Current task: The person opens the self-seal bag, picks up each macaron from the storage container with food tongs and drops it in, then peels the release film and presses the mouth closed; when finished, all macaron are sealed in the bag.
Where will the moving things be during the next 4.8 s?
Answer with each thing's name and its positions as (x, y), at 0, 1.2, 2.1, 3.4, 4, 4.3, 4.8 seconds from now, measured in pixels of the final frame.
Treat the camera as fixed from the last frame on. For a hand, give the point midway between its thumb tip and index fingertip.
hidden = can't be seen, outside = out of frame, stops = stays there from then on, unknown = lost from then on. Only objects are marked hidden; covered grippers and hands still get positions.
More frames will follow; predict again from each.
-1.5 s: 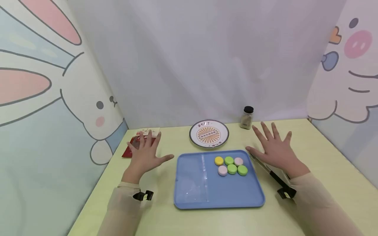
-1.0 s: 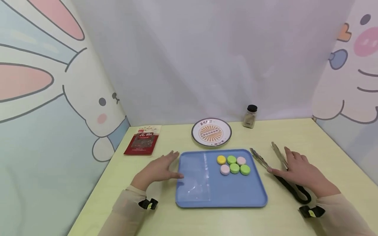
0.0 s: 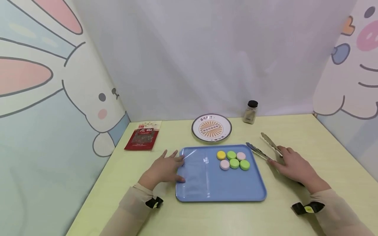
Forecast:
clear plastic self-seal bag: (194, 173) (195, 172) (195, 168) (195, 167) (195, 164) (196, 158) (193, 161)
metal tongs with black handle: (276, 161) (277, 161) (249, 156) (244, 152) (239, 154) (222, 154) (209, 156)
yellow macaron: (221, 155) (221, 155) (221, 155) (220, 152) (212, 152) (195, 152) (190, 156)
left hand: (184, 172) (188, 170) (187, 162) (187, 161) (187, 155) (194, 147) (199, 152)
right hand: (276, 156) (276, 156) (248, 161) (242, 160) (236, 162) (217, 160) (208, 165)

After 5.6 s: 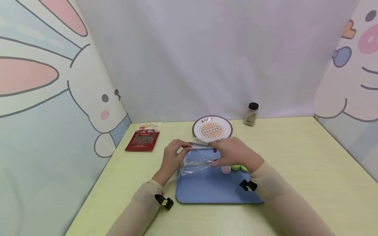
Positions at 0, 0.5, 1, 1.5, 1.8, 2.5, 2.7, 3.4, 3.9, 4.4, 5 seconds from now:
metal tongs with black handle: (214, 153) (250, 142) (252, 163) (249, 164) (248, 165) (253, 152) (245, 155) (205, 156) (203, 156) (201, 158) (198, 160)
pink macaron: (226, 169) (226, 169) (226, 169) (226, 169) (223, 167) (226, 147) (219, 151) hidden hidden hidden hidden
right hand: (210, 160) (247, 148) (250, 168) (246, 167) (247, 172) (250, 161) (242, 163) (200, 165) (198, 163) (194, 165) (194, 165)

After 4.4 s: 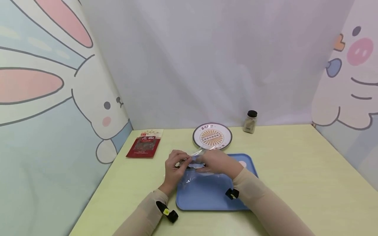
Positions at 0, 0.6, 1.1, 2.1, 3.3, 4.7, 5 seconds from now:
metal tongs with black handle: (202, 165) (200, 166) (200, 165) (258, 160) (269, 166) stops
right hand: (196, 172) (195, 172) (194, 173) (254, 162) (264, 171) stops

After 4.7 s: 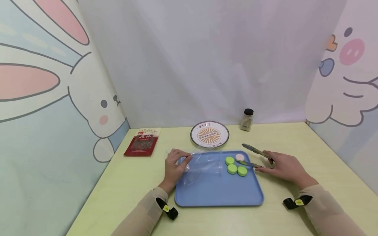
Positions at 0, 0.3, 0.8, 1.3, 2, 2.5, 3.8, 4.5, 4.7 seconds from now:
metal tongs with black handle: (267, 161) (266, 161) (266, 163) (264, 163) (264, 159) (256, 162) (212, 161) stops
pink macaron: (240, 157) (240, 157) (240, 157) (239, 158) (239, 149) (231, 155) hidden hidden hidden
right hand: (264, 167) (262, 167) (260, 167) (262, 170) (262, 165) (253, 168) (211, 168) (207, 169) (207, 169)

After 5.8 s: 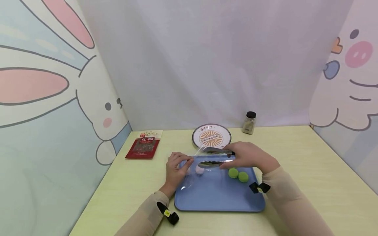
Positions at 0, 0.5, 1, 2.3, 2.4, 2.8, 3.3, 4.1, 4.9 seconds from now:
metal tongs with black handle: (228, 158) (246, 140) (251, 148) (253, 164) (253, 164) (254, 162) (254, 164) (254, 164) (234, 164)
green macaron: (231, 164) (231, 164) (231, 164) (231, 164) (231, 164) (231, 164) (231, 164) (231, 162) (210, 161)
right hand: (224, 163) (242, 140) (247, 152) (249, 168) (249, 167) (249, 165) (249, 167) (249, 169) (229, 173)

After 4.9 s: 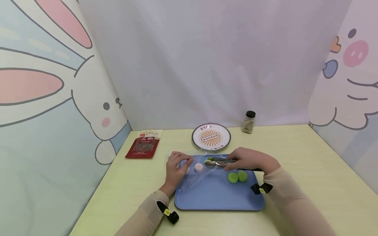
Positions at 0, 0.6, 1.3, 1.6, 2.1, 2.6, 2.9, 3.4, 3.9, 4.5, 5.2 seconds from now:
metal tongs with black handle: (234, 163) (226, 160) (218, 167) (218, 166) (228, 163) (238, 157) (242, 153) (257, 160) (258, 176) (263, 188) (267, 188)
green macaron: (210, 160) (201, 157) (192, 171) stops
right hand: (229, 172) (219, 168) (212, 174) (212, 174) (222, 169) (231, 162) (236, 160) (251, 165) (250, 178) (254, 190) (258, 190)

